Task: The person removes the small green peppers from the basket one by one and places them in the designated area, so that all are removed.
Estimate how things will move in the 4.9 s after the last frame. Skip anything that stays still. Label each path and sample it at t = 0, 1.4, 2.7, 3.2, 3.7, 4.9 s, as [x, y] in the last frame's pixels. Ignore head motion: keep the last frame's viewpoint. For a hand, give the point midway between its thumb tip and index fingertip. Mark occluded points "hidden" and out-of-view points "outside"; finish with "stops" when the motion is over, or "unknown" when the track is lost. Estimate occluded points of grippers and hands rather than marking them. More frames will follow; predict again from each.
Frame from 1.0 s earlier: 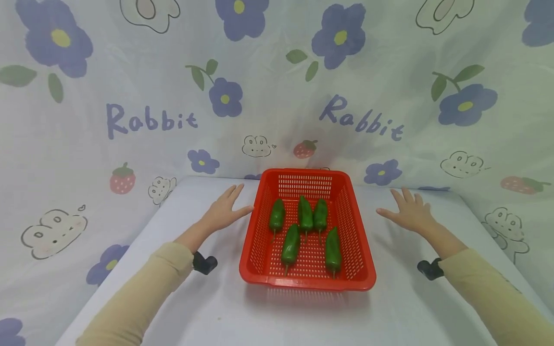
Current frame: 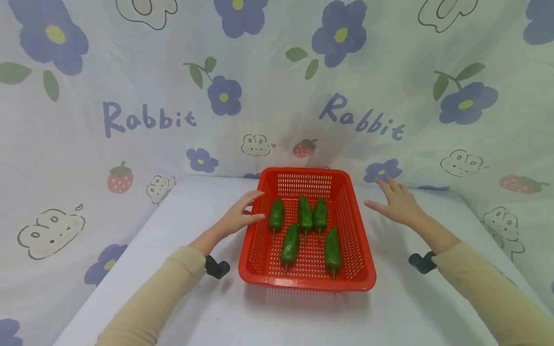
right hand: [365, 192] [331, 175] [314, 178] [311, 184] [307, 194] [307, 213]

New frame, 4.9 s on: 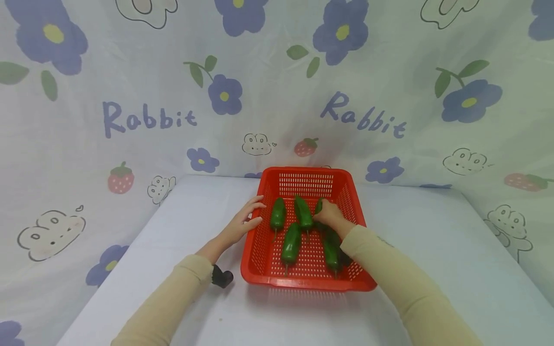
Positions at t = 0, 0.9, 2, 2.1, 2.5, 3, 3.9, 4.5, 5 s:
small green pepper: [320, 214] [320, 210] [318, 195] [321, 193] [331, 186] [349, 185] [375, 194] [381, 205] [384, 212]
right hand: [308, 213] [309, 205] [311, 188] [313, 187] [322, 180] [343, 179] [369, 189] [375, 201] [378, 209]

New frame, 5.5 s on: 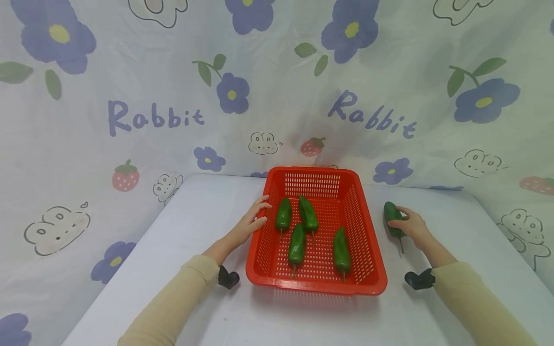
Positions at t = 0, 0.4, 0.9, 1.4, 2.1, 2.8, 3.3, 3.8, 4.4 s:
right hand: [388, 217] [387, 220] [387, 221] [388, 220] [395, 209] [395, 185] [375, 173] [354, 166] [327, 172]

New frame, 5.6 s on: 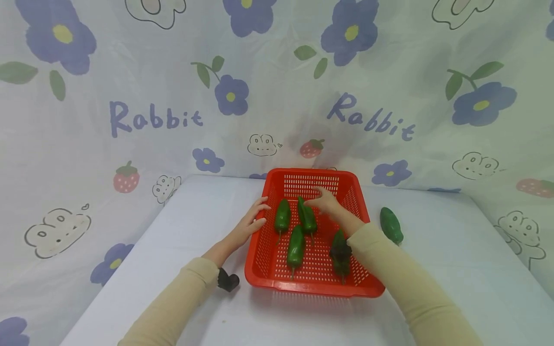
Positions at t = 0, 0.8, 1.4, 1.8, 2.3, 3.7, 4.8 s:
small green pepper: [306, 216] [306, 216] [306, 216] [306, 216] [306, 216] [307, 216] [306, 202]
right hand: [301, 195] [296, 210] [296, 214] [296, 214] [296, 214] [297, 214] [297, 200]

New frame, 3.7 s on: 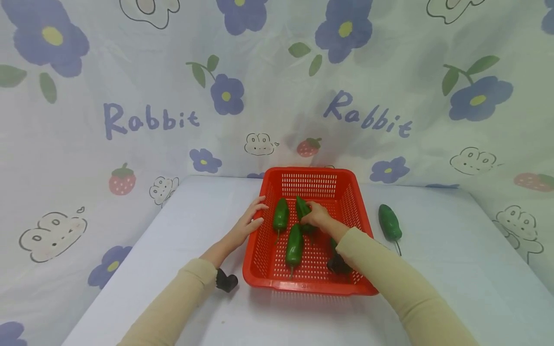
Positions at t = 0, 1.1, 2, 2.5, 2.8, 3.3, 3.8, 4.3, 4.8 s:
small green pepper: [305, 215] [303, 201] [327, 184] [345, 177] [358, 176] [382, 181] [398, 188] [406, 200] [407, 210]
right hand: [295, 213] [295, 199] [320, 181] [338, 174] [352, 172] [375, 177] [394, 186] [401, 199] [405, 210]

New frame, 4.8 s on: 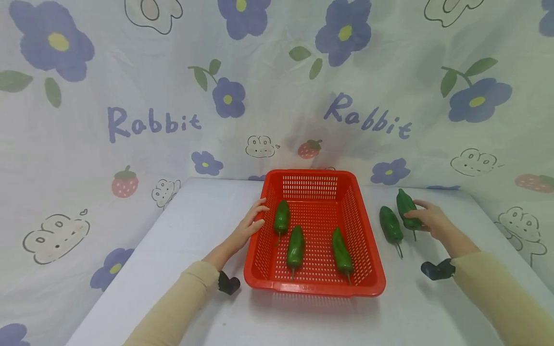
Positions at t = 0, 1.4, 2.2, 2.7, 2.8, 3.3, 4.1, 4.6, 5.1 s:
small green pepper: [408, 210] [410, 224] [407, 224] [401, 220] stops
right hand: [405, 209] [406, 224] [410, 221] [408, 209] [406, 205] [393, 189] [345, 168] [319, 174] [300, 183]

